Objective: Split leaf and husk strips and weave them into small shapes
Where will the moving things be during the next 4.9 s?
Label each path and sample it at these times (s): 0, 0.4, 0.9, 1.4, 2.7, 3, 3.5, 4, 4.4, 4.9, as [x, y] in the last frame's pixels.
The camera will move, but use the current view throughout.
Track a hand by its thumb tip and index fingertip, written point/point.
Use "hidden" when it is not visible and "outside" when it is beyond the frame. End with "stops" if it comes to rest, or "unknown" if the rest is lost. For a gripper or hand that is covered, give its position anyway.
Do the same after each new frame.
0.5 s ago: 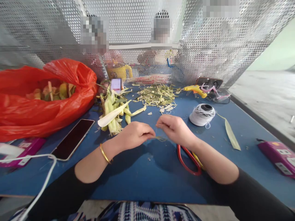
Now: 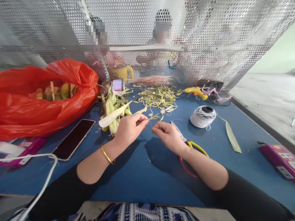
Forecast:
bundle of pale green husk strips: [151, 118] [158, 136] [155, 128] [152, 121] [158, 135] [153, 120] [152, 129] [143, 142] [142, 147] [144, 154]
piece of white thread: [151, 125] [156, 130] [154, 128] [151, 126] [157, 131] [152, 126] hidden hidden hidden hidden
left hand: [147, 121]/[148, 123] [151, 135]/[153, 138] [148, 131]/[150, 134] [148, 123]/[150, 124] [153, 134]/[154, 137] [148, 122]/[149, 125] [148, 131]/[149, 134] [150, 129]/[152, 130] [147, 128]/[148, 131] [152, 128]/[149, 131]
right hand: [152, 129]/[155, 135] [156, 124]/[160, 130] [154, 131]/[155, 137] [152, 130]/[155, 135] [155, 128]/[160, 131] [152, 130]/[156, 132] [154, 130]/[156, 136] [156, 128]/[158, 133] [155, 130]/[158, 135] [151, 133]/[155, 137]

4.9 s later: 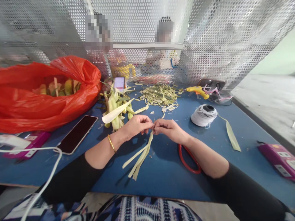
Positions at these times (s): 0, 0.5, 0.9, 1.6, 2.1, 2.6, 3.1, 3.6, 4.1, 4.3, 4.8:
bundle of pale green husk strips: [146, 149] [146, 155] [146, 156] [147, 153] [147, 155] [147, 156] [147, 155] [146, 156] [147, 156] [147, 155] [148, 152]
left hand: [154, 125]/[151, 128] [158, 130]/[153, 133] [159, 140]/[155, 137] [158, 138]/[156, 134] [158, 138]/[156, 136] [159, 142]/[158, 138] [161, 136]/[155, 136] [159, 135]/[153, 134] [160, 135]/[153, 135] [160, 136]/[153, 135] [158, 130]/[152, 131]
right hand: [154, 130]/[157, 134] [155, 136]/[157, 139] [156, 131]/[159, 135] [160, 132]/[163, 135] [153, 127]/[157, 133] [154, 125]/[154, 127] [160, 130]/[160, 131] [154, 135]/[155, 134] [153, 136]/[156, 136] [154, 134]/[156, 135] [157, 130]/[158, 132]

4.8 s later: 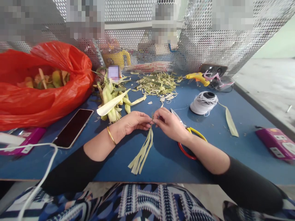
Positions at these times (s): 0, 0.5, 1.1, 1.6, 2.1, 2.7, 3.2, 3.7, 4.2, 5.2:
bundle of pale green husk strips: [147, 142] [148, 140] [150, 139] [148, 137] [146, 136] [144, 134] [143, 134] [145, 131] [147, 125] [149, 122]
left hand: [156, 120]/[151, 121] [155, 121]/[149, 120] [159, 124]/[150, 120] [153, 120]/[151, 119] [150, 118]/[153, 116] [152, 117]/[153, 119] [151, 117]/[153, 119] [151, 118]/[152, 119] [148, 117]/[149, 119] [148, 116]/[148, 116]
right hand: [156, 120]/[156, 122] [158, 117]/[159, 118] [154, 120]/[154, 119] [156, 121]/[156, 119] [155, 121]/[155, 119] [155, 117]/[153, 120] [157, 119]/[154, 121] [158, 117]/[156, 118] [161, 114]/[159, 116] [157, 116]/[158, 120]

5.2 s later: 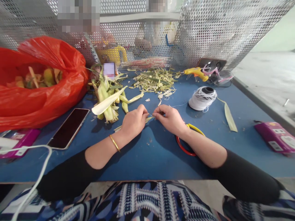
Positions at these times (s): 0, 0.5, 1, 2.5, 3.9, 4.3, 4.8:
bundle of pale green husk strips: [147, 120] [147, 119] [148, 122] [147, 113] [141, 113] stops
piece of white thread: [151, 115] [149, 113] [152, 115] hidden hidden [146, 122] [145, 120]
left hand: [146, 114]/[145, 114] [145, 114]/[144, 114] [148, 116]/[147, 115] [148, 118]/[148, 120] [149, 117]/[143, 124] [145, 122]/[145, 122] [142, 119]/[142, 118]
right hand: [155, 114]/[156, 118] [154, 110]/[155, 114] [155, 111]/[157, 114] [153, 116]/[155, 119] [149, 121]/[151, 125] [149, 120]/[150, 125] [149, 118]/[151, 123]

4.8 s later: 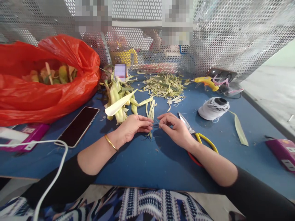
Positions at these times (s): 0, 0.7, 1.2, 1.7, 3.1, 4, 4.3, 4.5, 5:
piece of white thread: [156, 125] [155, 127] [156, 130] [158, 134] [157, 135] [157, 134] stops
left hand: [152, 124]/[152, 123] [156, 127]/[153, 128] [157, 125]/[152, 124] [158, 130]/[152, 127] [152, 123]/[153, 126] [152, 123]/[152, 126] [153, 123]/[152, 126] [152, 123]/[152, 126] [155, 123]/[153, 126]
right hand: [160, 124]/[162, 129] [155, 122]/[155, 124] [155, 125]/[157, 130] [157, 122]/[152, 120] [154, 126]/[150, 126] [157, 123]/[150, 122] [155, 125]/[154, 126] [157, 122]/[156, 125] [152, 125]/[153, 127]

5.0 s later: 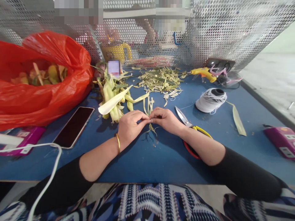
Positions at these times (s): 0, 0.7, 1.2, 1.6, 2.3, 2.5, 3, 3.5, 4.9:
piece of white thread: [155, 128] [154, 126] [155, 127] [154, 120] [148, 121] [156, 131] [157, 131] [156, 137] hidden
left hand: [150, 119]/[149, 122] [148, 118]/[147, 121] [149, 119]/[148, 121] [146, 120]/[145, 123] [145, 120]/[144, 125] [147, 118]/[144, 126] [148, 113]/[148, 122] [152, 120]/[147, 129] [154, 124]/[151, 126]
right hand: [148, 121]/[149, 123] [154, 117]/[153, 119] [150, 120]/[150, 122] [158, 119]/[159, 121] [152, 117]/[153, 120] [151, 118]/[153, 121] [150, 119]/[154, 122] [150, 128]/[155, 129] [151, 124]/[150, 126]

